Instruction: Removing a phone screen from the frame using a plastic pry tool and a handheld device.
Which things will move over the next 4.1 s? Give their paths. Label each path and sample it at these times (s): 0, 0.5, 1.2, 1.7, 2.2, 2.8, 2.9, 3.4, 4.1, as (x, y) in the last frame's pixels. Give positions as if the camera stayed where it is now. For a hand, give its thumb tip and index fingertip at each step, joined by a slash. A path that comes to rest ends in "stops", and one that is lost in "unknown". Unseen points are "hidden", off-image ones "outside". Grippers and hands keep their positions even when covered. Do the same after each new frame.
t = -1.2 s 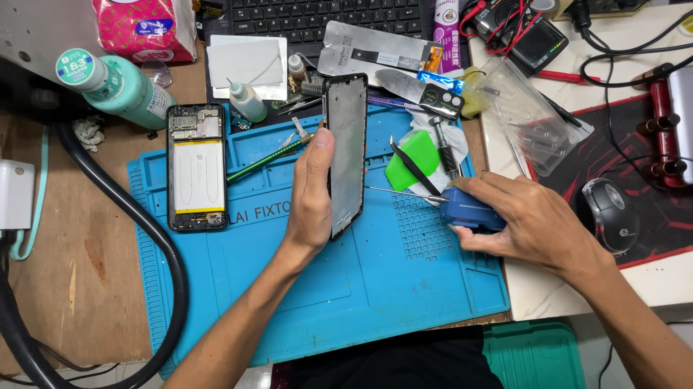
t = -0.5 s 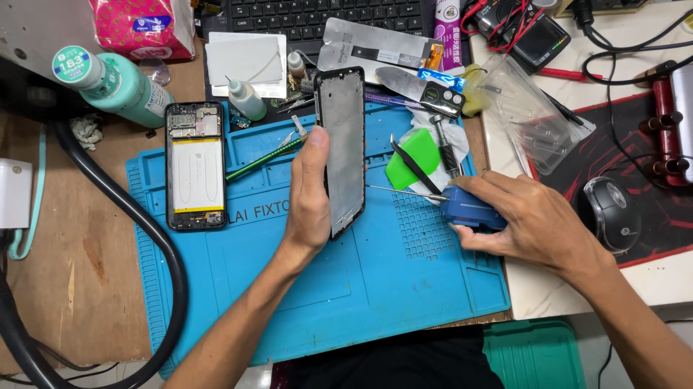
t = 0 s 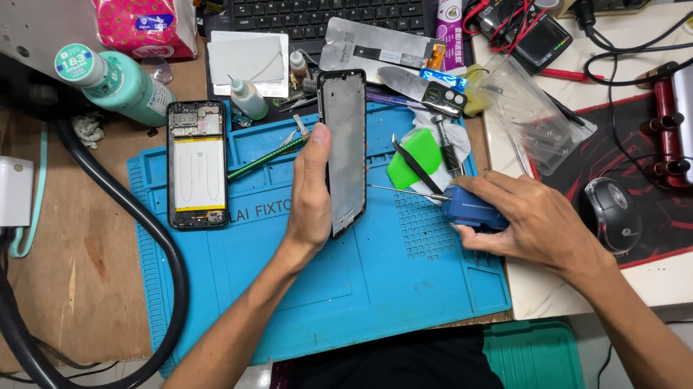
left hand: (321, 131)/(366, 113) (316, 129)/(371, 146) (315, 129)/(370, 143) (315, 129)/(370, 139) (316, 128)/(370, 138) (317, 128)/(371, 137) (317, 128)/(369, 137) (307, 121)/(366, 129) (305, 120)/(363, 127)

